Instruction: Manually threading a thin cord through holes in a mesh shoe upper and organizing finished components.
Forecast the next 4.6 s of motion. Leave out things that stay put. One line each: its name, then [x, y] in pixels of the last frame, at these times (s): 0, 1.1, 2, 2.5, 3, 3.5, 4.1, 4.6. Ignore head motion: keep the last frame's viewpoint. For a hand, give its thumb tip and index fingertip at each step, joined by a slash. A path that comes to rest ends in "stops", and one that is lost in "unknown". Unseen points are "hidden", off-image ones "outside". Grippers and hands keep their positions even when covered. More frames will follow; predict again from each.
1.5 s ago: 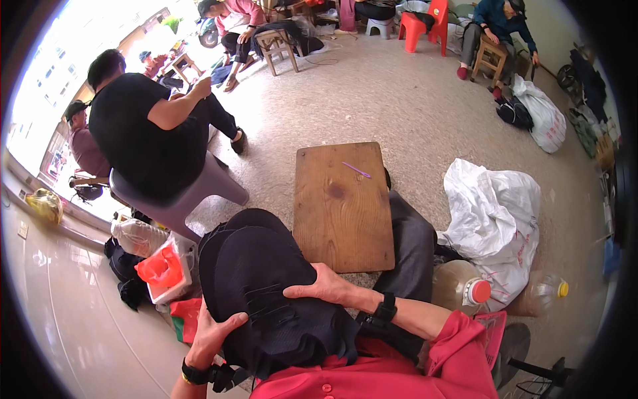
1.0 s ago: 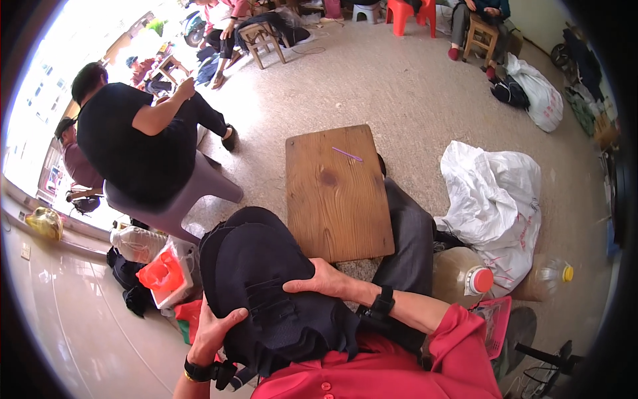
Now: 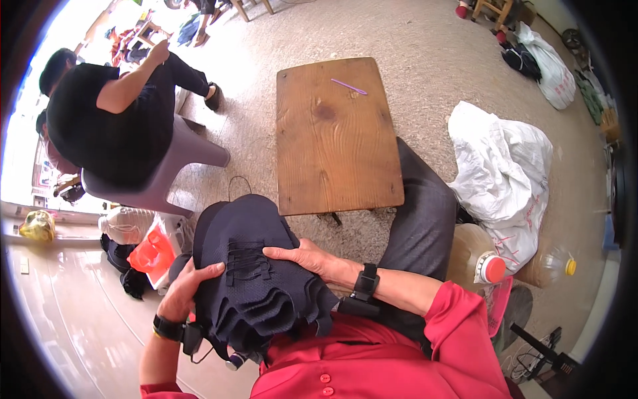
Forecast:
stack of dark navy mesh shoe uppers: [254, 271] [294, 265] [300, 260] [301, 260] [300, 256] [299, 263] [302, 254] [301, 255]
left hand: [222, 265]/[220, 249] [284, 240]/[288, 252] [289, 233]/[289, 247] [291, 237]/[292, 247] [293, 228]/[295, 241] [291, 236]/[290, 247] [293, 224]/[295, 238] [292, 228]/[293, 241]
right hand: [267, 252]/[267, 258] [343, 245]/[326, 244] [344, 252]/[328, 254] [341, 251]/[327, 254] [338, 251]/[326, 254] [333, 248]/[323, 252] [329, 248]/[321, 252] [321, 252]/[315, 256]

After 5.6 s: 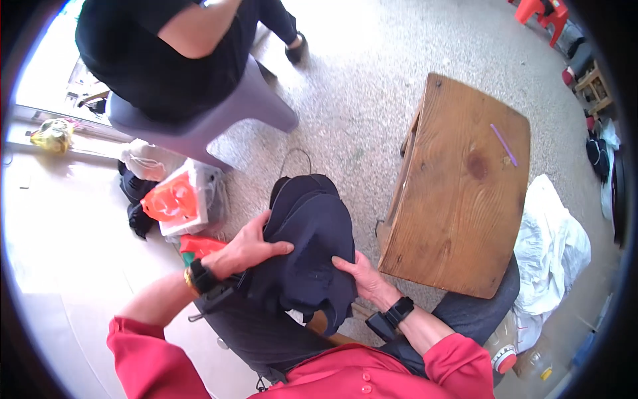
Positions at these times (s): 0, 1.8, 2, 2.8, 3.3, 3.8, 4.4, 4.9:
stack of dark navy mesh shoe uppers: [307, 249] [460, 355] [466, 363] [469, 363] [471, 367] [462, 370] [459, 358] [474, 372]
left hand: [290, 247]/[280, 218] [423, 370]/[450, 342] [423, 372]/[448, 345] [460, 382]/[443, 334] [468, 377]/[443, 337] [447, 355]/[448, 332] [451, 317]/[477, 296] [469, 319]/[490, 306]
right hand: [333, 260]/[328, 250] [450, 382]/[488, 360] [459, 387]/[511, 349] [452, 382]/[481, 364] [454, 389]/[481, 374] [452, 396]/[475, 388] [457, 384]/[484, 366] outside/[502, 382]

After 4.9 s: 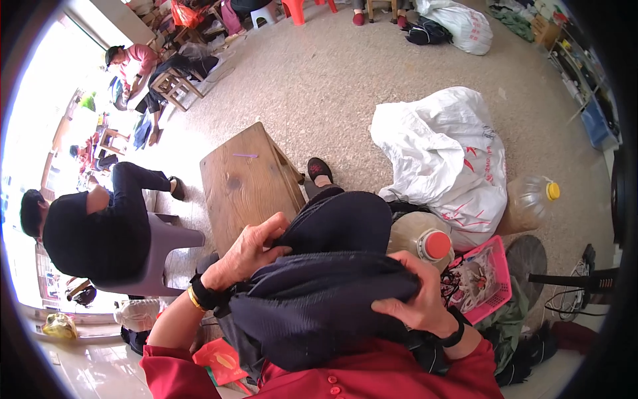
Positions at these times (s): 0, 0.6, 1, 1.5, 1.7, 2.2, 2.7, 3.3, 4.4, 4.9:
stack of dark navy mesh shoe uppers: [324, 279] [326, 295] [330, 273] [332, 272] [330, 274] [327, 270] [326, 272] [323, 271] [317, 278] [318, 282]
left hand: [286, 251]/[283, 232] [289, 245]/[289, 226] [295, 254]/[300, 226] [294, 258]/[302, 233] [290, 262]/[293, 229] [292, 263]/[293, 224] [283, 269]/[291, 232] [276, 251]/[291, 235] [280, 260]/[293, 234] [297, 284]/[283, 228]
right hand: [368, 304]/[377, 266] [375, 342]/[382, 290] [372, 252]/[377, 223] [370, 253]/[383, 215] [367, 256]/[378, 218] [363, 256]/[367, 219] [362, 246]/[366, 215] [354, 230]/[362, 200] [396, 255]/[383, 246] [389, 249]/[376, 242]

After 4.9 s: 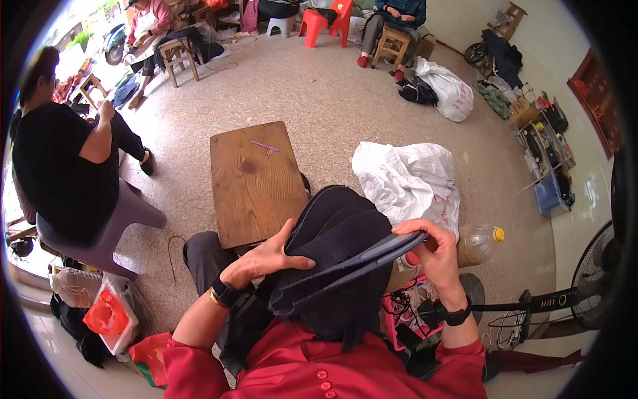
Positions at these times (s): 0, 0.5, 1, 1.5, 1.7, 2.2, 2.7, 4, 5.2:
stack of dark navy mesh shoe uppers: [336, 265] [349, 254] [332, 268] [326, 267] [329, 265] [335, 265] [336, 264] [339, 260] [336, 257]
left hand: [315, 266]/[290, 219] [301, 250]/[290, 215] [293, 251]/[289, 214] [284, 258]/[280, 222] [283, 262]/[279, 225] [290, 248]/[283, 225] [297, 246]/[290, 224] [288, 247]/[288, 233] [298, 259]/[306, 244]
right hand: [405, 238]/[400, 229] [400, 260]/[416, 241] [364, 239]/[362, 208] [363, 246]/[373, 218] [363, 248]/[382, 218] [366, 252]/[374, 224] [364, 255]/[376, 226] [373, 263]/[379, 233] [364, 253]/[368, 229]

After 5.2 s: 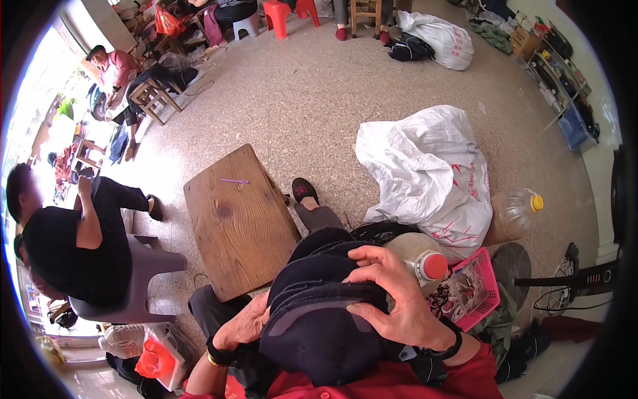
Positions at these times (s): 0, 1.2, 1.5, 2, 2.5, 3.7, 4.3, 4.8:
stack of dark navy mesh shoe uppers: [324, 307] [333, 306] [329, 305] [328, 305] [328, 302] [325, 308] [329, 312] [333, 318]
left hand: [286, 311]/[299, 286] [272, 302]/[268, 269] [269, 301]/[267, 271] [275, 304]/[272, 272] [268, 304]/[263, 277] [258, 298]/[271, 290] [268, 294]/[282, 281] [278, 300]/[295, 291]
right hand: [352, 306]/[350, 280] [364, 310]/[379, 281] [360, 310]/[375, 280] [361, 305]/[375, 268] [361, 304]/[380, 253] [357, 327]/[359, 277] [364, 320]/[367, 278] [367, 324]/[368, 283]

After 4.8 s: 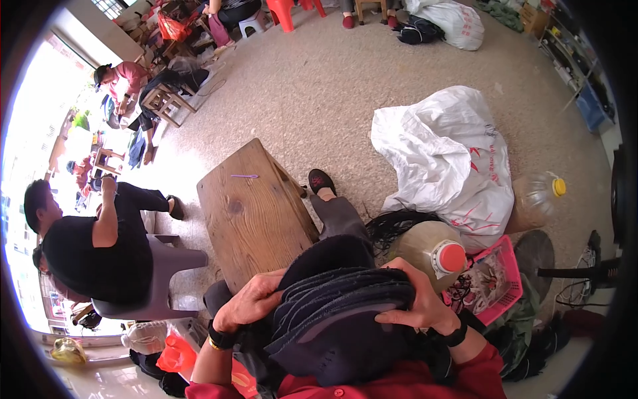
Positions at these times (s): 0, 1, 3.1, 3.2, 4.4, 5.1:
stack of dark navy mesh shoe uppers: [341, 313] [345, 353] [352, 308] [352, 308] [344, 306] [333, 308]
left hand: [287, 294]/[305, 285] [290, 332]/[313, 324] [324, 309]/[319, 258] [325, 310]/[319, 259] [328, 315]/[309, 259] [320, 316]/[286, 265]
right hand: [375, 320]/[377, 276] [386, 354]/[388, 310] [371, 343]/[401, 302] [364, 356]/[382, 321] [456, 295]/[458, 296] [446, 290]/[448, 292]

